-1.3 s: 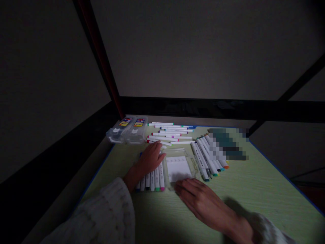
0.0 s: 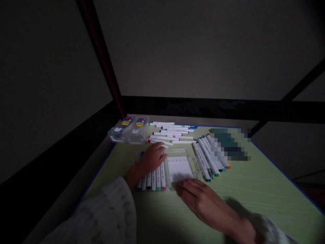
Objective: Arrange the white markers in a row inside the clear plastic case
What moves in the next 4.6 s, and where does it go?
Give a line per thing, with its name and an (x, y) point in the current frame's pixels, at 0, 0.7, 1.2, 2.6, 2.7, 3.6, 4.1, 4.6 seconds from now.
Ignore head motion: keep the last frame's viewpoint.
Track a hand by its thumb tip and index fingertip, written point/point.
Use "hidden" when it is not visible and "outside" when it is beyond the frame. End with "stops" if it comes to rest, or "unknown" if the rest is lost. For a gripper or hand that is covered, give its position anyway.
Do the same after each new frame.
white marker with red band: (159, 144) (159, 145) (160, 145) (167, 154) (170, 156) (176, 166) (178, 169) (180, 167)
left hand: (166, 155)/(167, 152) (166, 155)/(167, 152) (164, 154)/(171, 149) (170, 159)/(175, 156) (173, 162)/(178, 159) (184, 174)/(185, 173) (185, 177)/(184, 176) (177, 168)/(177, 163)
right hand: (183, 197)/(174, 191) (183, 197)/(174, 191) (184, 197)/(174, 191) (192, 186)/(181, 176) (192, 185)/(181, 174) (192, 183)/(187, 184) (191, 181)/(192, 189) (193, 180)/(196, 187)

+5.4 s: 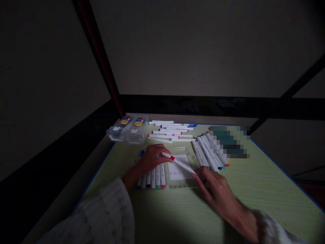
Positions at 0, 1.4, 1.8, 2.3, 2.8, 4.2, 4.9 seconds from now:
white marker with red band: (179, 163) (181, 168) (179, 169) (177, 170) (176, 171) (174, 170) (173, 168)
left hand: (174, 160)/(171, 157) (169, 150)/(170, 149) (169, 151)/(167, 149) (169, 151)/(167, 150) (169, 151)/(168, 152) (169, 151)/(169, 150) (169, 153)/(169, 148)
right hand: (196, 176)/(198, 184) (191, 186)/(191, 188) (188, 189)/(186, 188) (185, 192)/(184, 192) (181, 195)/(180, 192) (177, 193)/(174, 187) (175, 190)/(173, 184)

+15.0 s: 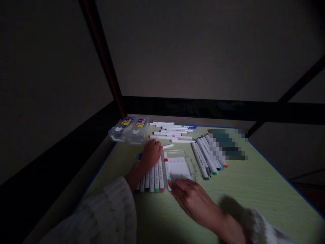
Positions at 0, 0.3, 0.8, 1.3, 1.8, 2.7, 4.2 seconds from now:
white marker with lime green end: (162, 148) (163, 151) (163, 150) (163, 148) (165, 148) (166, 149) (169, 159)
left hand: (161, 147)/(161, 148) (161, 147)/(161, 149) (162, 147)/(160, 151) (164, 149)/(161, 151) (164, 150)/(163, 150) (168, 149)/(167, 150) (172, 156)/(166, 141)

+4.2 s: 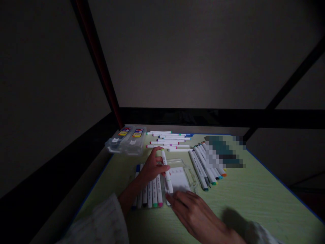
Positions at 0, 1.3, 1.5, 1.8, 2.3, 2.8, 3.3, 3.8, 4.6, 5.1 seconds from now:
white marker with lime green end: (167, 171) (170, 178) (174, 176) (180, 175) (185, 178) (182, 193) (177, 180) (173, 176) (171, 178) (170, 178)
left hand: (170, 168)/(164, 151) (165, 157)/(159, 158) (165, 157)/(159, 159) (168, 161)/(165, 164) (172, 181)/(178, 180) (180, 208)/(188, 192) (181, 195)/(182, 165) (180, 189)/(170, 151) (174, 165)/(170, 158) (174, 164)/(166, 157)
right hand: (175, 208)/(165, 198) (184, 206)/(172, 195) (190, 204)/(179, 190) (199, 195)/(192, 185) (205, 179)/(199, 175) (196, 176)/(190, 169) (191, 187)/(188, 169) (181, 207)/(171, 196) (179, 209)/(168, 201) (180, 209)/(169, 203)

